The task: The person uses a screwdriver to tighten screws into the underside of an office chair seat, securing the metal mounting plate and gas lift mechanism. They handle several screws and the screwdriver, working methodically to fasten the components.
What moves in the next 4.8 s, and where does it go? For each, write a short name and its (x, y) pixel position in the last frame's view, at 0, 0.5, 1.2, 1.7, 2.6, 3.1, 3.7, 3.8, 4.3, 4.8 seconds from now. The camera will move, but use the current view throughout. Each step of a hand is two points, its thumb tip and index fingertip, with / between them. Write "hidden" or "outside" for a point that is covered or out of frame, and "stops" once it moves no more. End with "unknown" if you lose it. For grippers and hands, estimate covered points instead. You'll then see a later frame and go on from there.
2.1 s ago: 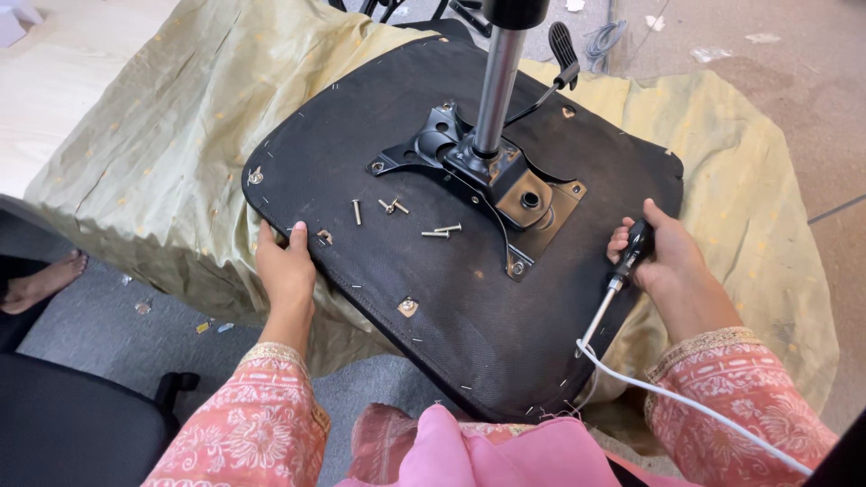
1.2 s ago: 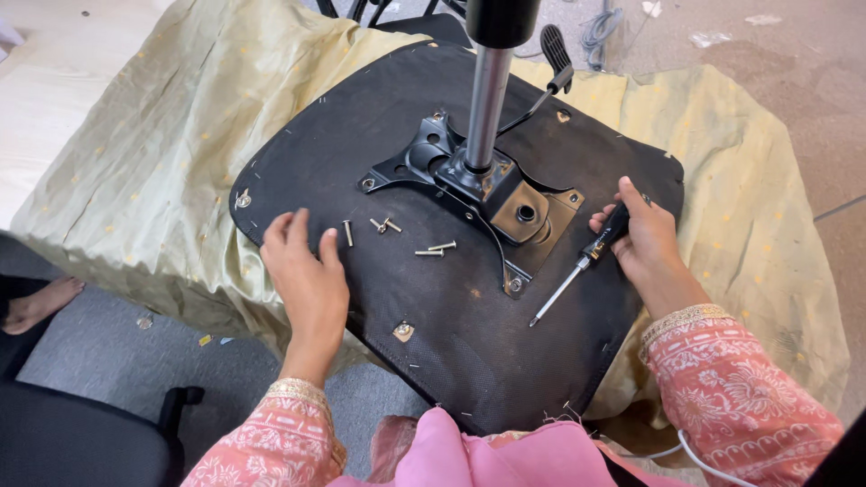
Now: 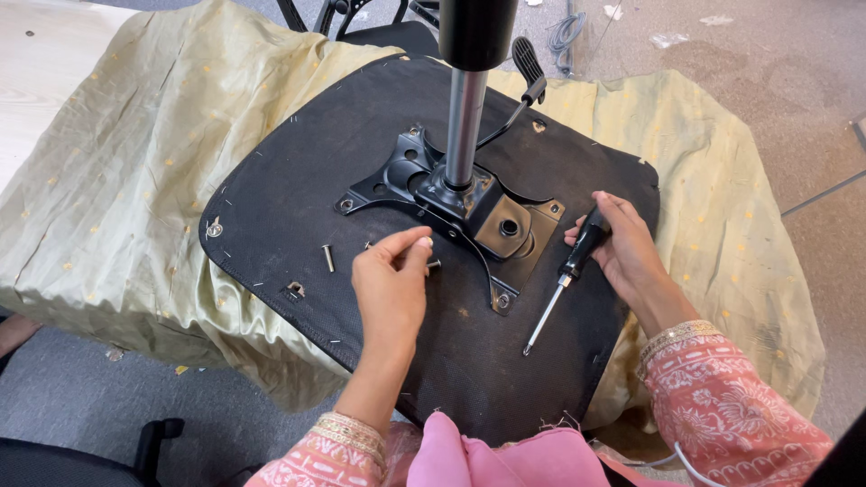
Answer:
black-handled screwdriver: (566, 277) (549, 315) (571, 328) (571, 328) (571, 328) (571, 328) (570, 319) (581, 292) (637, 144) (653, 114)
silver screw: (428, 241) (492, 266) (538, 240) (556, 201) stops
left hand: (427, 241)/(426, 229) (499, 266)/(502, 256) (535, 259)/(520, 229) (525, 287)/(514, 275) (526, 289)/(516, 277) (528, 291)/(519, 276) (526, 289)/(517, 276) (524, 282)/(519, 276) (513, 268)/(518, 272) (515, 270)/(522, 274)
right hand: (607, 193)/(591, 199) (573, 229)/(585, 221) (550, 235)/(541, 234) (572, 191)/(564, 195) (563, 197)/(560, 202) (581, 197)/(580, 203) (585, 262)/(607, 250) (596, 238)/(616, 216) (670, 113)/(691, 90) (671, 94)/(693, 72)

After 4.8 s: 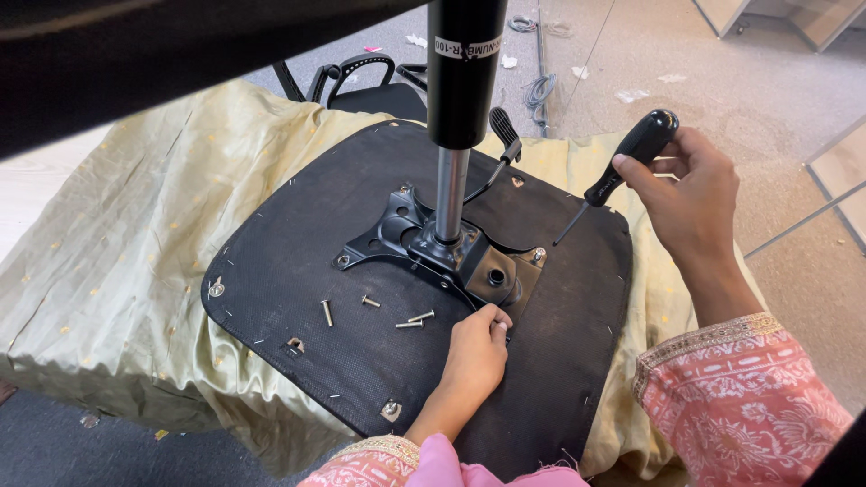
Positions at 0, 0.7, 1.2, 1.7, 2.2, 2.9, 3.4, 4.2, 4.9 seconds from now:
black-handled screwdriver: (604, 187) (589, 195) (586, 199) (587, 200) (584, 199) (576, 192) (571, 193) (576, 194) (568, 194)
left hand: (502, 321)/(509, 324) (502, 325)/(510, 327) (501, 326)/(508, 329) (501, 326)/(509, 330) (510, 325)/(509, 327) (581, 210)/(569, 189) (581, 198)/(570, 194) (586, 175)/(583, 184) (568, 172)/(563, 169)
right hand: (622, 163)/(639, 144) (606, 171)/(621, 154) (605, 173)/(621, 157) (603, 175)/(620, 158) (579, 167)/(623, 147) (546, 159)/(595, 176) (591, 165)/(587, 120) (594, 156)/(596, 119) (593, 156)/(601, 111)

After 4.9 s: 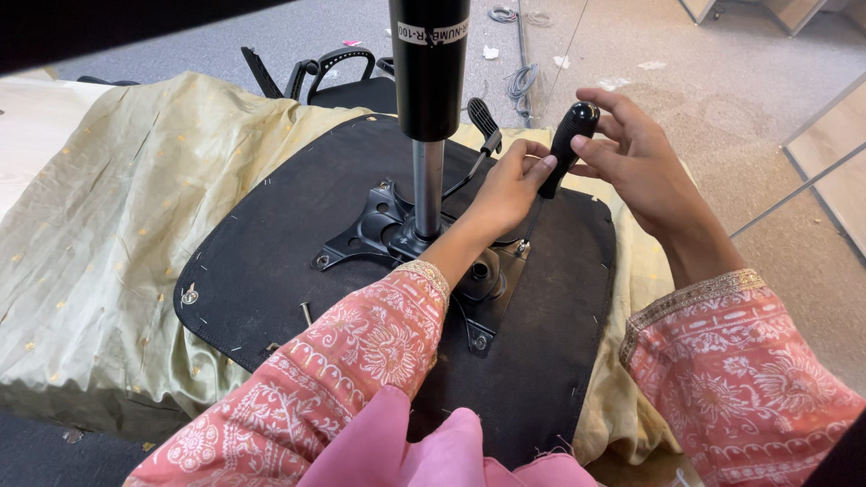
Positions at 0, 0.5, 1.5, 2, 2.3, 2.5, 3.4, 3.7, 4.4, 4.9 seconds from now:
left hand: (551, 160)/(546, 157) (571, 175)/(573, 169) (558, 160)/(550, 162) (574, 179)/(571, 175) (559, 167)/(552, 165) (559, 162)/(560, 162) (570, 187)/(565, 181) (559, 172)/(548, 158) (563, 168)/(551, 149) (576, 180)/(570, 170)
right hand: (576, 143)/(582, 96) (556, 142)/(577, 135) (578, 145)/(575, 108) (558, 150)/(573, 141) (577, 143)/(576, 107) (581, 152)/(575, 115) (567, 159)/(572, 128) (579, 151)/(575, 115) (576, 149)/(581, 111) (560, 159)/(570, 136)

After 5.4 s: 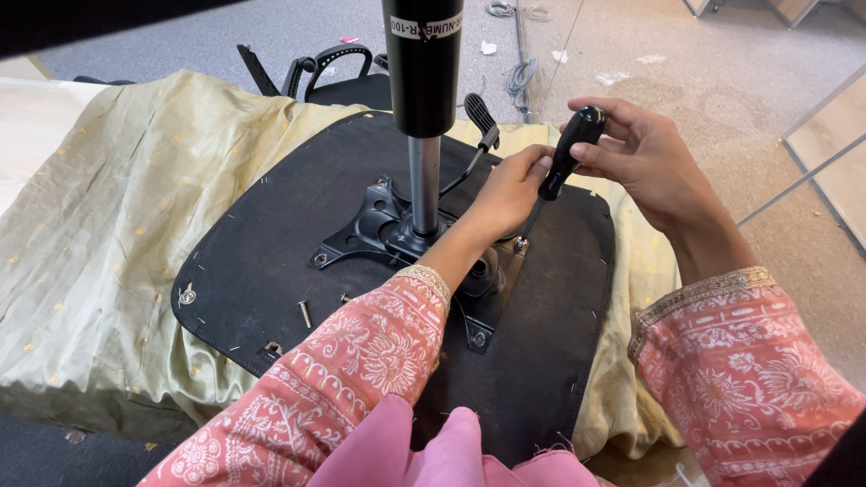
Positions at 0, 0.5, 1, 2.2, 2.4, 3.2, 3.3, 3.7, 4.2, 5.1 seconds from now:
left hand: (551, 158)/(558, 157) (559, 172)/(544, 149) (567, 176)/(561, 178) (559, 165)/(558, 157) (575, 185)/(568, 173) (571, 181)/(567, 164) (569, 172)/(561, 155) (576, 184)/(563, 174) (552, 163)/(552, 167) (560, 167)/(558, 160)
right hand: (579, 151)/(574, 108) (563, 151)/(573, 95) (561, 151)/(570, 131) (577, 149)/(577, 117) (570, 151)/(580, 128) (568, 149)/(581, 130) (576, 142)/(586, 115) (572, 149)/(583, 113) (585, 146)/(586, 105) (577, 150)/(586, 117)

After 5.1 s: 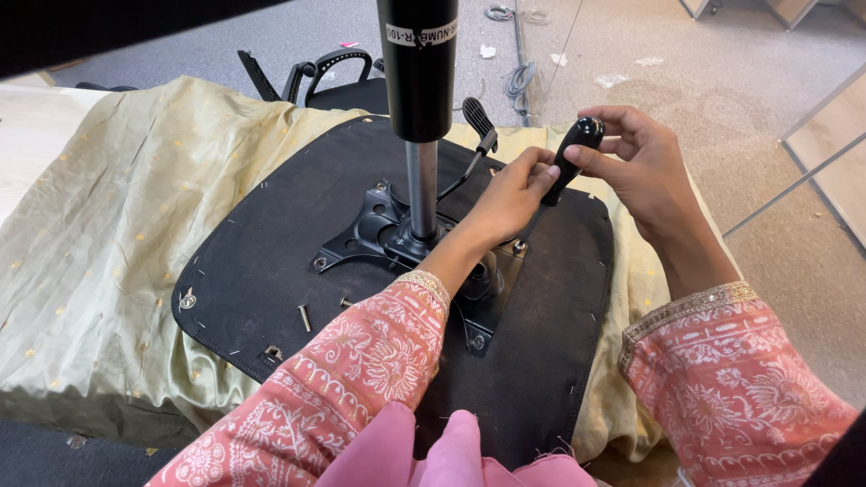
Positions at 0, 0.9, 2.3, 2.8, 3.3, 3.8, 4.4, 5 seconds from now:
left hand: (558, 169)/(556, 162) (564, 176)/(550, 159) (573, 185)/(551, 162) (550, 165)/(553, 168) (556, 169)/(557, 169) (565, 177)/(555, 170) (572, 188)/(551, 167) (548, 168)/(547, 163)

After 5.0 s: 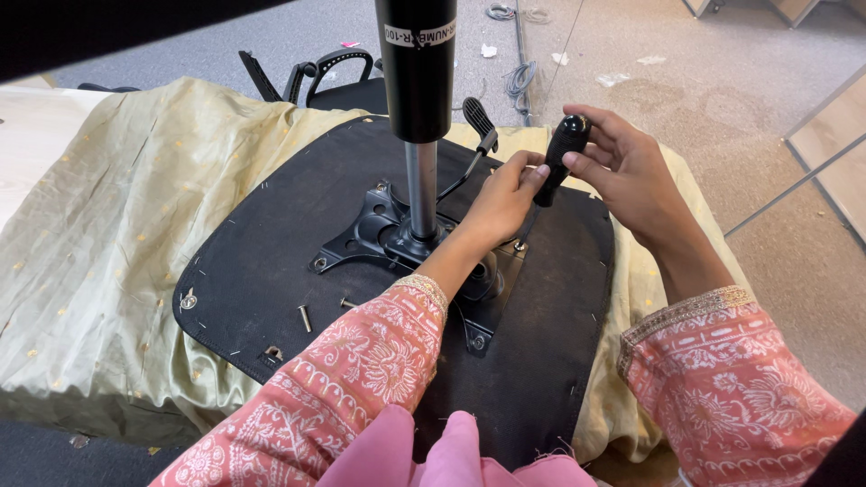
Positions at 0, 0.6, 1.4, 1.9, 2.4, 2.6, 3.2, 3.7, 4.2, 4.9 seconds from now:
left hand: (547, 167)/(546, 163) (566, 184)/(545, 176) (567, 179)/(558, 170) (551, 168)/(552, 175) (551, 172)/(550, 169) (549, 169)/(552, 163) (560, 177)/(554, 175) (554, 168)/(556, 167) stops
right hand: (565, 160)/(566, 113) (551, 158)/(577, 132) (551, 150)/(576, 129) (558, 150)/(560, 123) (551, 157)/(563, 130) (566, 150)/(563, 106) (558, 155)/(560, 127) (548, 148)/(575, 129) (548, 151)/(572, 128) (557, 163)/(554, 127)

